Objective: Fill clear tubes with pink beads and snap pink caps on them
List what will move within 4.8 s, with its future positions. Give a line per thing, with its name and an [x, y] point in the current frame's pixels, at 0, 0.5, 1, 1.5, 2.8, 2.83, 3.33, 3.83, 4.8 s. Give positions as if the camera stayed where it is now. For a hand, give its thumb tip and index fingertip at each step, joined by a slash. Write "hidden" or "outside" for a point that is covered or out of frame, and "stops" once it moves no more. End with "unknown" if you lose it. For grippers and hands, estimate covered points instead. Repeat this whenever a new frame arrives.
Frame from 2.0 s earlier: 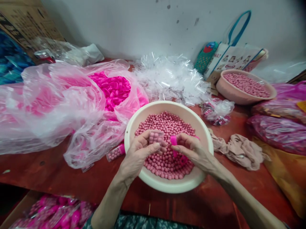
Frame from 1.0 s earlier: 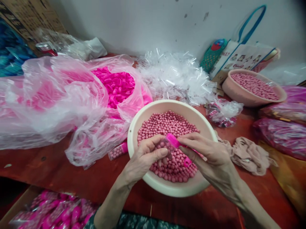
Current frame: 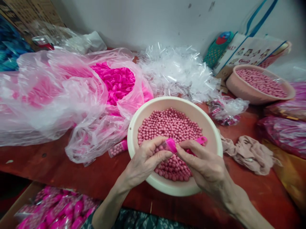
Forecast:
clear tube filled with pink beads: [162, 147] [159, 143] [156, 143] [159, 143] [156, 149] [156, 149] [150, 148] hidden hidden
pink cap: [171, 146] [165, 138] [161, 138] [169, 139] [160, 140] [160, 141] [155, 134] [123, 148] hidden
capped tube of pink beads: [118, 149] [118, 149] [118, 149] [118, 149] [118, 149] [118, 149] [118, 149] [111, 148] [99, 147]
left hand: [171, 153]/[171, 152] [166, 144]/[168, 129] [164, 144]/[166, 133] [165, 144]/[165, 127] [163, 147]/[163, 135] [163, 147]/[163, 135] [146, 133]/[154, 127] [121, 155]/[125, 146] [84, 141]/[100, 136]
right hand: [185, 156]/[170, 151] [154, 161]/[162, 146] [154, 158]/[161, 143] [165, 153]/[168, 126] [168, 152]/[164, 152] [167, 152]/[164, 151] [146, 159]/[153, 130] [154, 163]/[154, 160] [86, 165]/[107, 131]

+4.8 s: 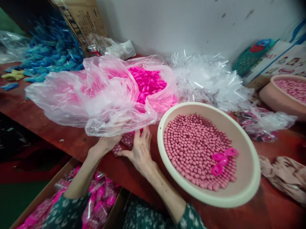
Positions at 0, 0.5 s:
capped tube of pink beads: [127, 140] [103, 153]
left hand: [118, 132]/[129, 130] [103, 142]/[104, 135]
right hand: [118, 153]/[137, 126] [97, 166]/[105, 137]

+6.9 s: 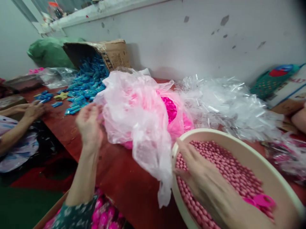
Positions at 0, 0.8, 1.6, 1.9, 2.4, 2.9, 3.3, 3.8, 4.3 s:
small bunch of pink caps: [259, 203] [259, 203] [259, 203] [259, 203] [259, 203] [259, 203] [259, 203] [259, 203] [248, 228]
plastic bag of pink caps: [142, 118] [135, 121] [125, 120] stops
cream basin of pink beads: [232, 188] [232, 188] [232, 188] [232, 188] [232, 188] [226, 198] [223, 208] [211, 199] [203, 195]
left hand: [100, 104]/[99, 98] [121, 136]/[121, 125] [176, 151]/[188, 142] [198, 173]/[210, 156] [203, 181]/[215, 173] [184, 162]/[177, 156] [182, 167]/[174, 160] [180, 156]/[174, 149] [198, 176]/[207, 163]
right hand: [179, 167]/[171, 144] [163, 187]/[153, 179] [252, 178]/[240, 176] [249, 176]/[241, 163] [240, 181]/[228, 165] [288, 179]/[276, 180] [296, 186]/[280, 177] [277, 183]/[267, 170] outside/[239, 218]

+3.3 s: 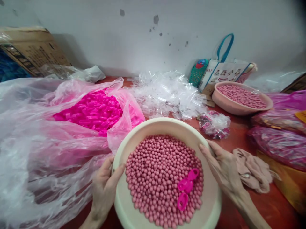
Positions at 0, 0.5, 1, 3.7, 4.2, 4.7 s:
small bunch of pink caps: [186, 187] [186, 187] [179, 186] hidden hidden hidden
handful of empty clear tubes: hidden hidden hidden [169, 110] [169, 109] [178, 110]
left hand: [126, 162]/[123, 158] [128, 152]/[125, 147] [150, 163]/[156, 148] [163, 115]/[164, 109] [168, 114]/[169, 101] [175, 116]/[175, 93]
right hand: [200, 143]/[197, 140] [195, 145]/[191, 138] [189, 185]/[178, 181] [168, 122]/[176, 105] [167, 116]/[170, 104] unknown

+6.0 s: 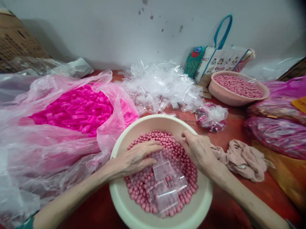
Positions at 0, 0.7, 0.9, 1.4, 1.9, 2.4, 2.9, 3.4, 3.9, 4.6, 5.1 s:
left hand: [156, 162]/[164, 149] [148, 172]/[154, 159] [153, 170]/[154, 164] [139, 146]/[144, 144] [152, 141]/[153, 141] [138, 146]/[149, 145] [144, 148]/[153, 144] [157, 136]/[158, 137] [150, 138]/[148, 140] [154, 139]/[153, 137] [151, 143]/[155, 141]
right hand: [181, 144]/[177, 141] [172, 140]/[163, 138] [170, 141]/[166, 137] [177, 143]/[172, 140] [166, 138]/[162, 139] [167, 138]/[165, 140] [177, 141]/[175, 144] [171, 138]/[171, 138] [177, 141]/[174, 141] [172, 137]/[170, 136] [163, 142]/[156, 135]

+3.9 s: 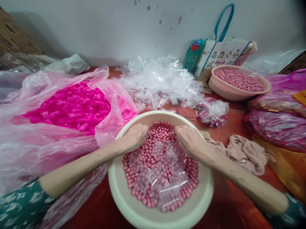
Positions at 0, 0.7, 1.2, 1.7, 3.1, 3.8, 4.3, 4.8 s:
small clear tube: [153, 128] [150, 129] [153, 133] [153, 134] [158, 134] [165, 130] [163, 130] [162, 130]
left hand: [150, 135]/[147, 136] [154, 136]/[153, 133] [151, 140]/[155, 137] [151, 139]/[154, 137] [139, 135]/[140, 138] [139, 134]/[147, 128] [153, 137]/[154, 142] [159, 133]/[164, 130]
right hand: [177, 137]/[174, 137] [172, 134]/[170, 132] [163, 138]/[156, 132] unknown

